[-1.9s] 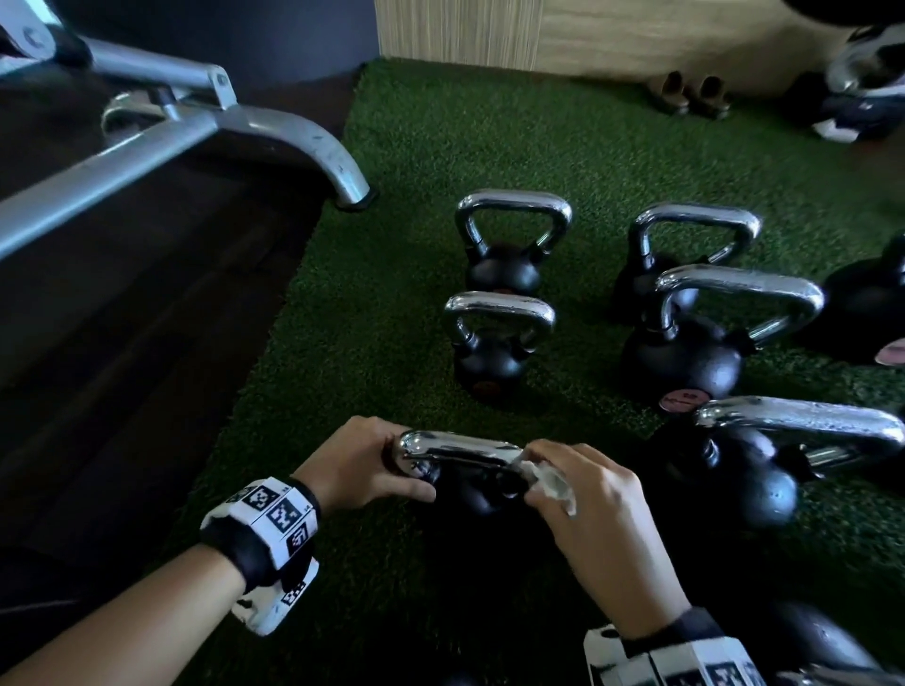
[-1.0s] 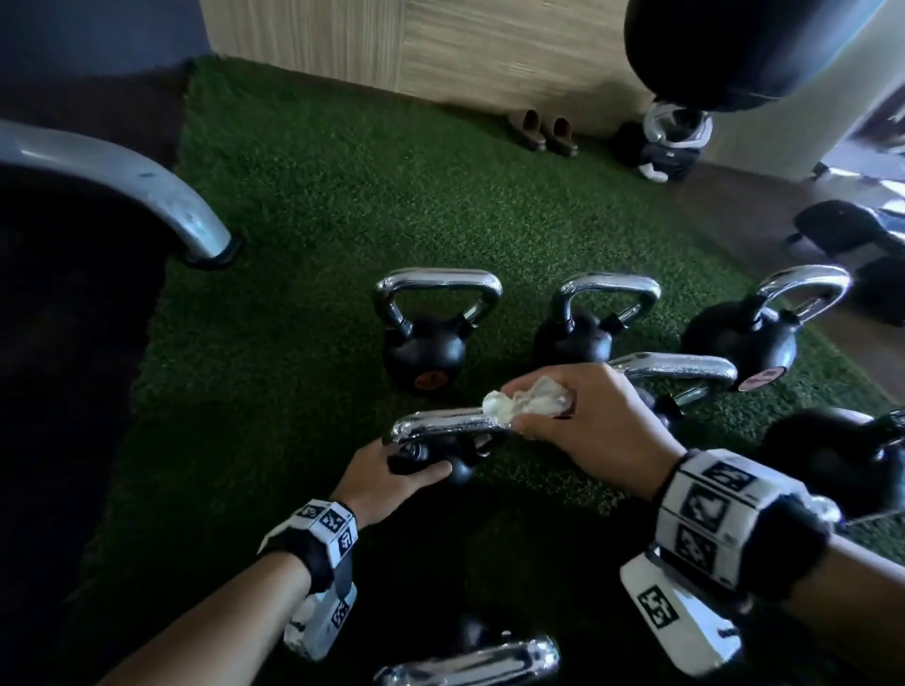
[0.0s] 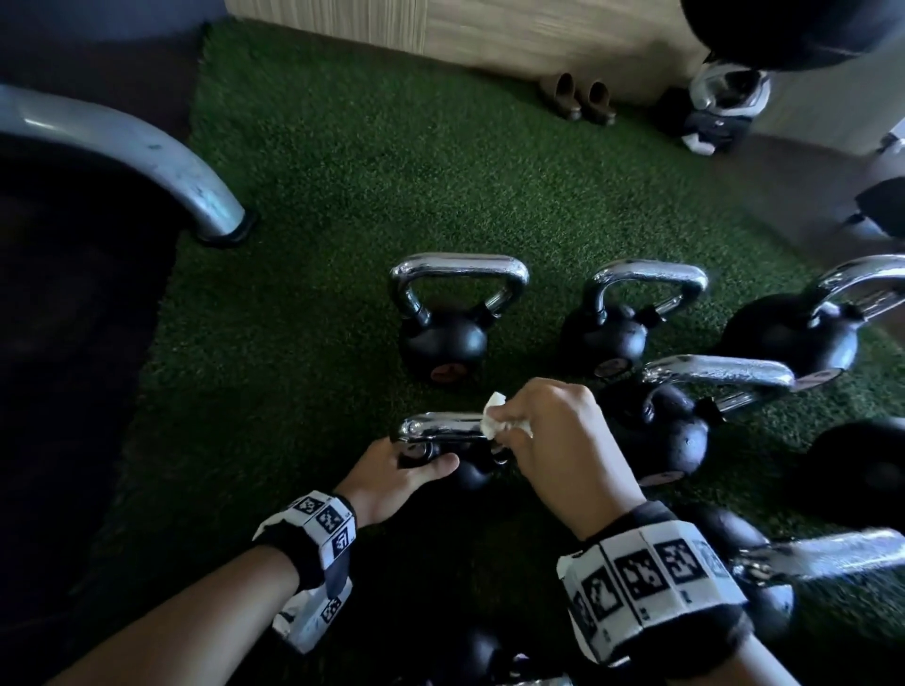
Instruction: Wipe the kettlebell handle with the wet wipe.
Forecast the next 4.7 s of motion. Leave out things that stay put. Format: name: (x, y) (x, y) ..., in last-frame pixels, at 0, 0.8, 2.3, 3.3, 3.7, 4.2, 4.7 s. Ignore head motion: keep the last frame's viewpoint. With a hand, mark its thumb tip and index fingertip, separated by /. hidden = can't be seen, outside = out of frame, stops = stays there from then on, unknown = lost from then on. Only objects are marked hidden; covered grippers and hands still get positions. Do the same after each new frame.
white wet wipe: (498, 417) (535, 446) (485, 414) (398, 444) (403, 446) (446, 413) (445, 397)
black kettlebell with chrome handle: (455, 453) (466, 450) (496, 452) (470, 457) (471, 459) (470, 450) (463, 446)
left hand: (458, 460)/(457, 449) (459, 464)/(458, 451) (486, 429)/(492, 395) (386, 436)/(406, 421) (402, 452)/(406, 431) (443, 415)/(451, 403) (445, 388)/(461, 385)
right hand: (508, 436)/(493, 435) (521, 459)/(529, 447) (489, 482)/(490, 437) (482, 470)/(488, 447) (485, 483)/(495, 459) (468, 467)/(475, 436) (455, 474)/(459, 443)

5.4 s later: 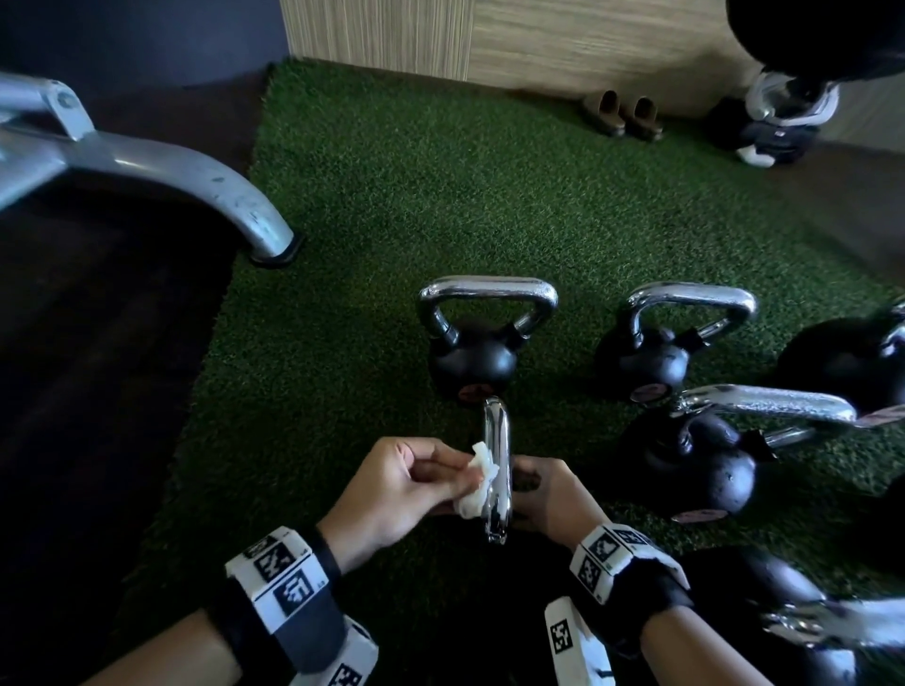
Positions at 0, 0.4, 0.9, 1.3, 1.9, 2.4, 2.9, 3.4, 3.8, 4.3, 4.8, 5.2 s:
white wet wipe: (478, 481) (476, 536) (460, 485) (475, 422) (536, 423) (508, 425) (497, 396) (476, 430) (480, 473) (482, 487) (474, 506) (476, 495)
black kettlebell with chrome handle: (492, 478) (485, 475) (489, 481) (489, 481) (479, 480) (487, 480) (482, 470) (472, 452) (465, 445) (463, 453) (468, 465) (472, 466)
left hand: (473, 480)/(474, 472) (478, 539)/(477, 533) (449, 500)/(450, 486) (475, 422)/(468, 409) (453, 527)/(462, 429) (506, 519)/(507, 437) (503, 535)/(501, 443) (501, 516)/(490, 433) (496, 509)/(492, 463) (487, 525)/(497, 473) (478, 536)/(490, 458) (484, 545)/(486, 473)
right hand: (476, 497)/(480, 473) (485, 502)/(485, 465) (513, 455)/(511, 440) (493, 430)/(490, 389) (534, 421)/(539, 410) (496, 419)/(497, 412) (501, 409)/(493, 393) (487, 441)/(477, 420) (473, 464)/(480, 453) (467, 473)/(464, 470) (472, 495)/(453, 485) (475, 500)/(462, 482)

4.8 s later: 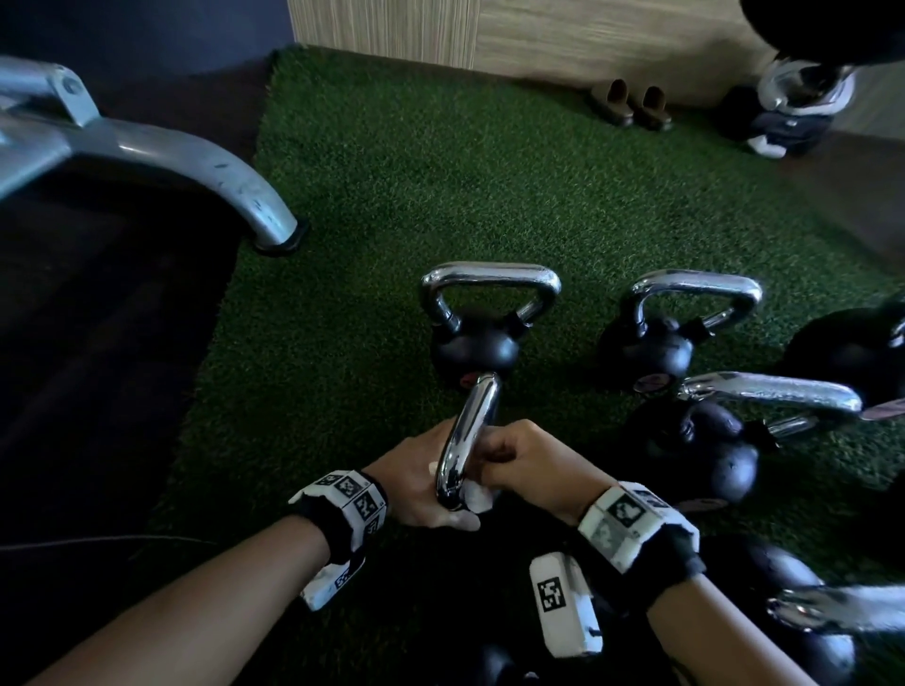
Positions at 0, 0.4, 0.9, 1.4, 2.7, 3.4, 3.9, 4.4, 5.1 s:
white wet wipe: (474, 491) (476, 479) (504, 425) (509, 411) (554, 450) (621, 327) (606, 251) (544, 256) (526, 271)
left hand: (478, 521)/(491, 445) (484, 529)/(487, 460) (480, 525)/(496, 425) (482, 527)/(491, 422) (451, 485)/(434, 466) (422, 381)/(437, 363) (394, 353)/(393, 332) (453, 354)/(420, 325) (473, 314)/(433, 327)
right hand: (472, 480)/(454, 470) (475, 484)/(462, 467) (496, 439)/(489, 419) (500, 411)/(505, 418) (551, 458)/(533, 431) (620, 325)/(596, 318) (607, 253)/(591, 236) (549, 252)/(537, 243) (544, 262)/(524, 256)

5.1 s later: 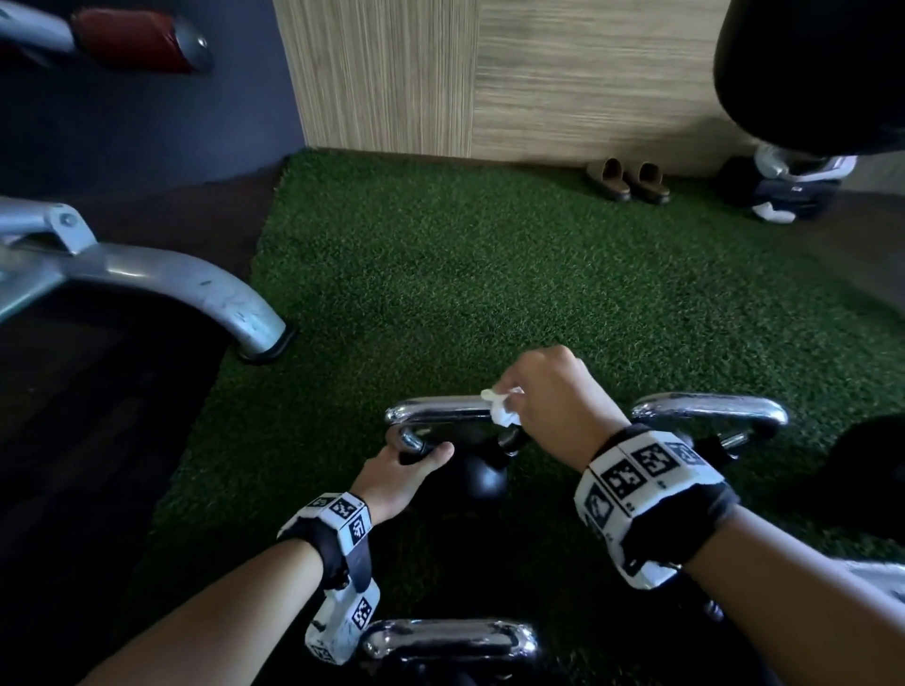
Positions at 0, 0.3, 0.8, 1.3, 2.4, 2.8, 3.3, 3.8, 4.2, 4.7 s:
white wet wipe: (502, 406) (531, 406) (545, 440) (558, 401) (451, 389) (429, 400) (395, 412) (400, 454) (415, 419) (454, 387)
left hand: (452, 444)/(414, 449) (449, 446)/(415, 446) (460, 440)/(423, 450) (436, 476)/(421, 497) (456, 396)/(457, 359) (427, 403)/(440, 384) (378, 419)/(386, 401) (399, 453)/(413, 441) (422, 409)/(424, 410) (454, 403)/(457, 399)
right hand: (522, 396)/(500, 389) (543, 398)/(523, 394) (543, 420)/(536, 420) (569, 392)/(556, 387) (505, 474)/(507, 442) (485, 461)/(501, 432) (485, 462)/(502, 437) (481, 467)/(496, 438) (520, 496)/(530, 493) (485, 476)/(485, 460)

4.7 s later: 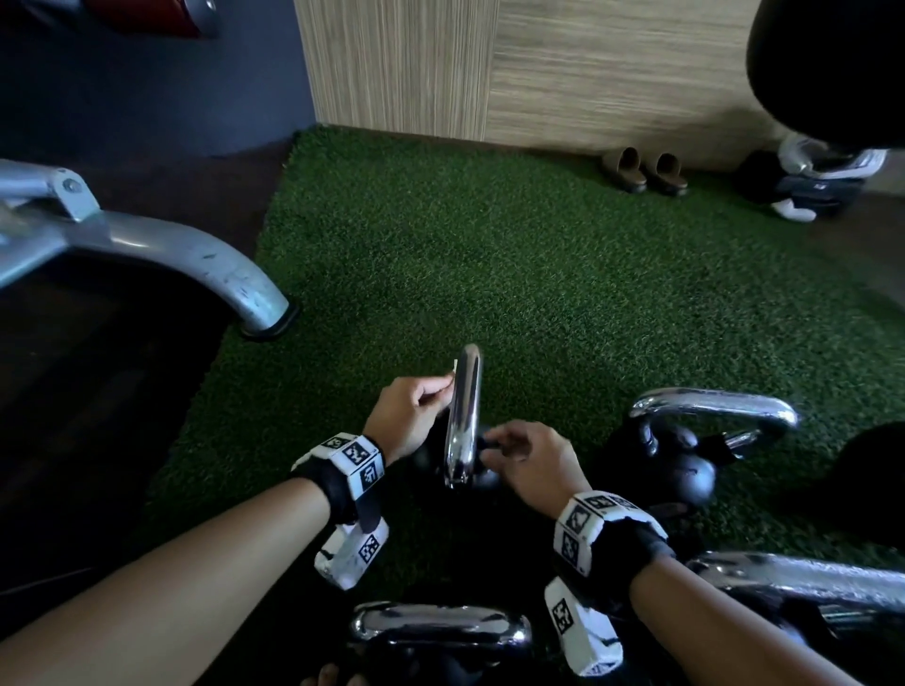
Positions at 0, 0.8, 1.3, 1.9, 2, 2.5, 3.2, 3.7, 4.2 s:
white wet wipe: (454, 372) (459, 355) (448, 406) (442, 486) (438, 485) (437, 390) (503, 359) (482, 396) (482, 387)
left hand: (454, 389)/(457, 385) (453, 358)/(457, 343) (448, 404)/(446, 400) (440, 492)/(445, 481) (441, 495)/(446, 484) (426, 389)/(421, 382) (412, 424)/(435, 376) (473, 483)/(459, 404) (467, 490)/(463, 409)
right hand: (481, 464)/(482, 447) (461, 456)/(477, 421) (466, 462)/(475, 431) (460, 459)/(475, 421) (461, 457)/(475, 421) (461, 378)/(463, 357) (497, 362)/(507, 350) (480, 385)/(484, 380) (480, 380)/(485, 367)

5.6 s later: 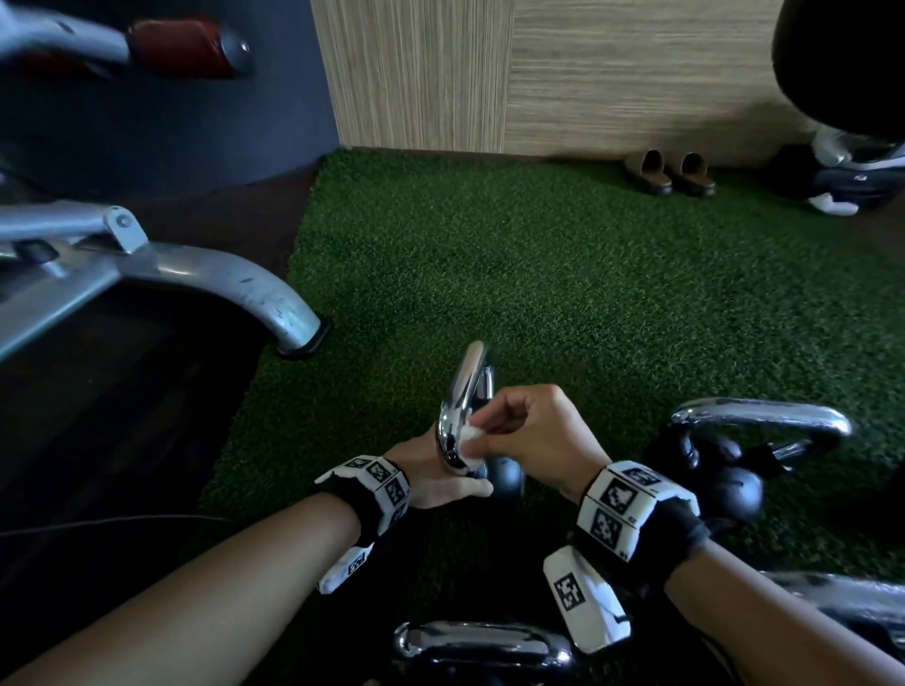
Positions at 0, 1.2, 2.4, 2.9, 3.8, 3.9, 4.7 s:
white wet wipe: (471, 444) (451, 470) (510, 408) (518, 393) (512, 367) (516, 368) (602, 408)
black kettlebell with chrome handle: (475, 424) (489, 441) (491, 444) (493, 445) (501, 438) (503, 438) (502, 471)
left hand: (491, 483)/(495, 463) (498, 517)/(485, 436) (492, 513)/(475, 422) (497, 517)/(490, 429) (503, 479)/(496, 421) (500, 475)/(495, 423) (475, 432)/(493, 365)
right hand: (465, 453)/(474, 430) (486, 481)/(471, 470) (497, 421)/(518, 409) (512, 387)/(528, 390) (518, 372)/(487, 358) (522, 374)/(493, 361) (605, 416)/(587, 389)

